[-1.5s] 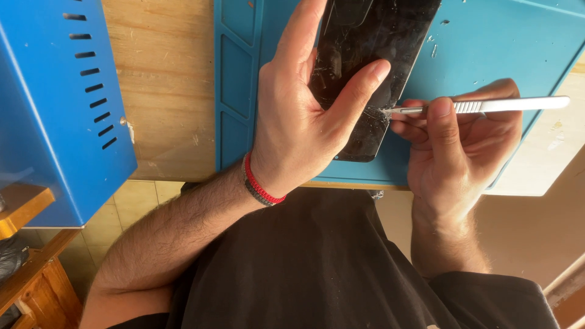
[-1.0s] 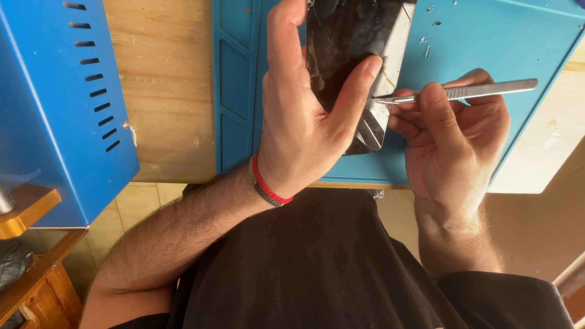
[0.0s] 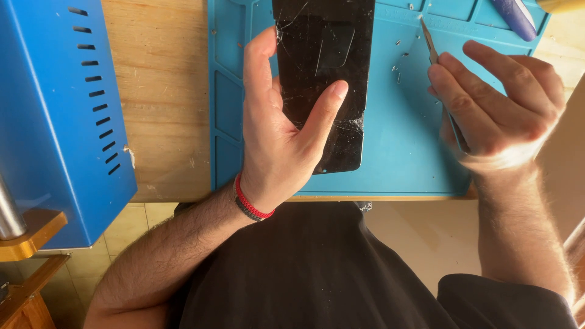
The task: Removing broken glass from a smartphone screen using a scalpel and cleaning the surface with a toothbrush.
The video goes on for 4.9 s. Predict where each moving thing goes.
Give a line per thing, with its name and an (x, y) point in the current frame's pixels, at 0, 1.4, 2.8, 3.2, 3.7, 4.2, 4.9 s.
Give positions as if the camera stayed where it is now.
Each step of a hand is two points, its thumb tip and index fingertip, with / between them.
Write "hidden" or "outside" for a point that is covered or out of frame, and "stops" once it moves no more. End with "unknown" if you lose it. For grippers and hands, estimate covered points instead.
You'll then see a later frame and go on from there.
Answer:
cracked black smartphone screen: (324, 71) (308, 56) (313, 66) (335, 62) (331, 64) (352, 76) (328, 67)
silver metal scalpel: (443, 91) (489, 44) stops
purple and white toothbrush: (510, 13) outside (450, 110) (433, 125) (444, 123) (463, 112) (544, 83)
left hand: (340, 83)/(297, 37) (324, 74)/(266, 24) (340, 97)/(327, 132) (361, 94)/(356, 112) (356, 100)/(358, 106) (373, 96)/(346, 128) (348, 84)/(350, 84)
right hand: (442, 75)/(431, 71) outside (395, 121)/(452, 125) (366, 144)/(425, 138) (393, 144)/(439, 136) (413, 119)/(468, 126) (522, 70)/(526, 105)

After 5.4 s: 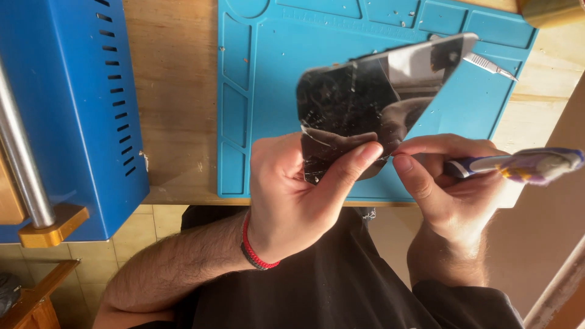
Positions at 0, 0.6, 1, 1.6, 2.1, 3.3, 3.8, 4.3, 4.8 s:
cracked black smartphone screen: (370, 114) (413, 134) (358, 99) (346, 102) (354, 106) (343, 102) (375, 111) (349, 103) (328, 102)
purple and white toothbrush: (489, 164) (449, 190) (471, 167) (477, 152) (444, 162) (486, 175) (431, 197) (420, 181) (510, 185)
left hand: (373, 149)/(373, 144) (371, 158)/(384, 136) (364, 129)/(338, 162) (353, 129)/(338, 155) (358, 131)/(338, 156) (360, 131)/(332, 160) (366, 143)/(345, 169) (353, 132)/(335, 154) (340, 124)/(343, 123)
right hand: (399, 155)/(404, 150) (381, 155)/(423, 190) (389, 148)/(394, 149) (435, 132)/(418, 143) (373, 154)/(382, 152) (428, 183)/(423, 172) (373, 155)/(379, 162) (381, 144)/(383, 152) (473, 163)/(458, 166)

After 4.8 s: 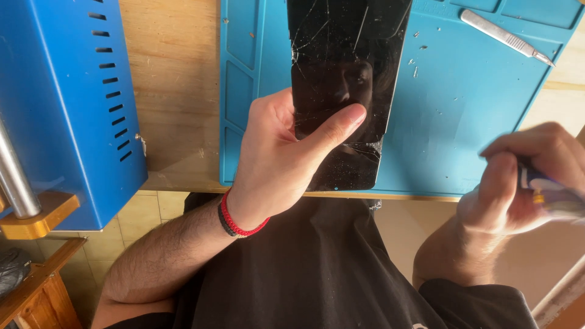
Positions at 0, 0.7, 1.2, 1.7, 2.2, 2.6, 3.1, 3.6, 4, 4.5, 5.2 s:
cracked black smartphone screen: (346, 87) (366, 94) (385, 87) (385, 95) (391, 92) (403, 97) (353, 66) (379, 197) (362, 188) (370, 143) (376, 146)
purple and white toothbrush: (541, 185) (452, 145) (447, 154) (469, 146) (449, 158) (442, 164) (538, 196) (529, 194) (496, 187) (503, 182) (505, 201)
left hand: (359, 111)/(362, 110) (380, 117)/(344, 147) (395, 114)/(366, 144) (396, 118)/(332, 146) (404, 114)/(359, 143) (413, 120)/(347, 142) (374, 92)/(380, 58) (425, 164)/(428, 213) (408, 200)/(416, 200) (297, 114)/(267, 49) (384, 149)/(368, 129)
right hand: (501, 159)/(483, 161) (408, 159)/(439, 140) (396, 166)/(447, 160) (424, 154)/(470, 162) (403, 173)/(451, 170) (389, 180)/(451, 179) (455, 166)/(447, 156) (420, 214)/(418, 188) (397, 198)/(398, 170) (399, 185)/(411, 177) (407, 181)/(411, 173)

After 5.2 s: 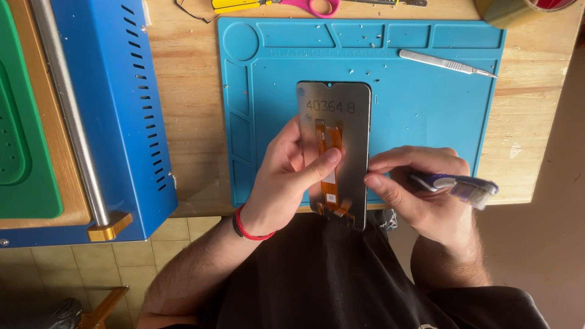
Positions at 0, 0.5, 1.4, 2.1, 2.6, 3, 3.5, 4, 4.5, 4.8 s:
cracked black smartphone screen: (335, 154) (298, 167) (303, 170) (303, 164) (322, 138) (311, 141) (306, 145) (299, 146) (310, 160) (314, 183)
purple and white toothbrush: (443, 183) (367, 250) (393, 260) (362, 208) (415, 157) (416, 139) (401, 133) (477, 94) (441, 191) (440, 189)
left hand: (337, 154)/(327, 142) (301, 145)/(338, 160) (311, 140)/(333, 170) (307, 102)/(349, 104) (335, 157)/(310, 130) (325, 163)/(316, 119) (318, 146)/(266, 166) (312, 153)/(298, 154) (326, 169)/(327, 170) (324, 171)/(325, 172)
right hand: (366, 178)/(370, 172) (324, 229)/(310, 194) (361, 215)/(364, 170) (326, 222)/(345, 212) (425, 147)/(408, 150) (426, 139)/(408, 141) (362, 150)/(394, 140) (442, 112)/(436, 103) (345, 165)/(360, 159) (345, 167)/(360, 163)

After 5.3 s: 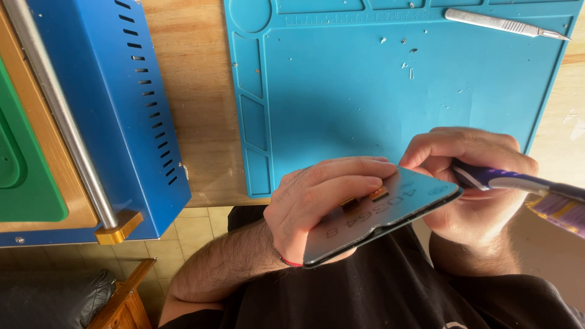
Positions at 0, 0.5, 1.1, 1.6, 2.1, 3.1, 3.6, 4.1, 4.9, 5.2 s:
cracked black smartphone screen: (370, 208) (353, 185) (371, 196) (371, 158) (376, 154) (312, 135) (290, 127) (289, 123) (329, 115) (337, 121)
silver metal scalpel: (506, 26) (506, 26) (506, 26) (506, 26) (506, 26) (506, 26) (506, 26) (506, 26) (548, 81) (464, 106)
purple and white toothbrush: (503, 179) (503, 171) (504, 177) (502, 146) (500, 153) (467, 85) (558, 23) (545, 25) (526, 27) (526, 27)
left hand: (375, 202)/(373, 180) (360, 170)/(363, 171) (357, 180)/(372, 175) (367, 167)/(359, 169) (371, 164)/(363, 159) (332, 144)/(316, 123) (309, 134)/(294, 115) (307, 125)/(294, 109) (345, 119)/(336, 106) (355, 123)/(339, 119)
right hand: (414, 167)/(407, 167) (393, 161)/(414, 152) (418, 157)/(409, 155) (392, 162)/(411, 157) (392, 158)/(410, 156) (383, 90)/(412, 88) (463, 48)/outside unknown

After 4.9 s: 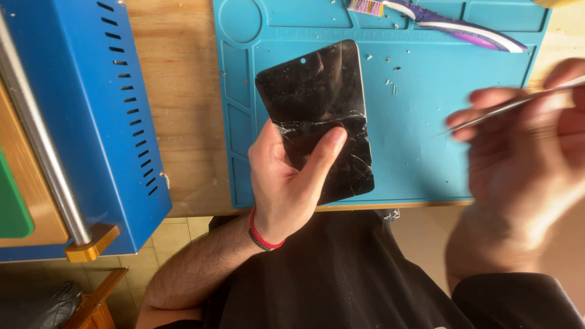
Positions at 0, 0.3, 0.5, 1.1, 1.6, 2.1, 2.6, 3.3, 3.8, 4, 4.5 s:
cracked black smartphone screen: (320, 126) (328, 131) (329, 131) (334, 131) (332, 127) (338, 132) (341, 136) (337, 134) stops
silver metal scalpel: (521, 101) (447, 121) (444, 123) (449, 121) (440, 120) (449, 122) (442, 117) (427, 108) (426, 108) (434, 110) (451, 114)
left hand: (337, 130)/(327, 117) (345, 134)/(329, 129) (345, 133)/(331, 128) (350, 133)/(336, 128) (350, 127)/(332, 129) (353, 133)/(330, 138) (354, 137)/(335, 137) (356, 127)/(342, 124) (356, 128)/(347, 120) (357, 126)/(346, 118) (356, 128)/(341, 123)
right hand: (536, 97)/(514, 94) (412, 128)/(414, 120) (401, 131)/(407, 129) (393, 130)/(408, 129) (394, 130)/(407, 130) (393, 132)/(408, 129) (384, 138)/(401, 133) (387, 124)/(393, 129) (382, 127)/(388, 133) (384, 126)/(394, 126) (394, 127)/(408, 125)

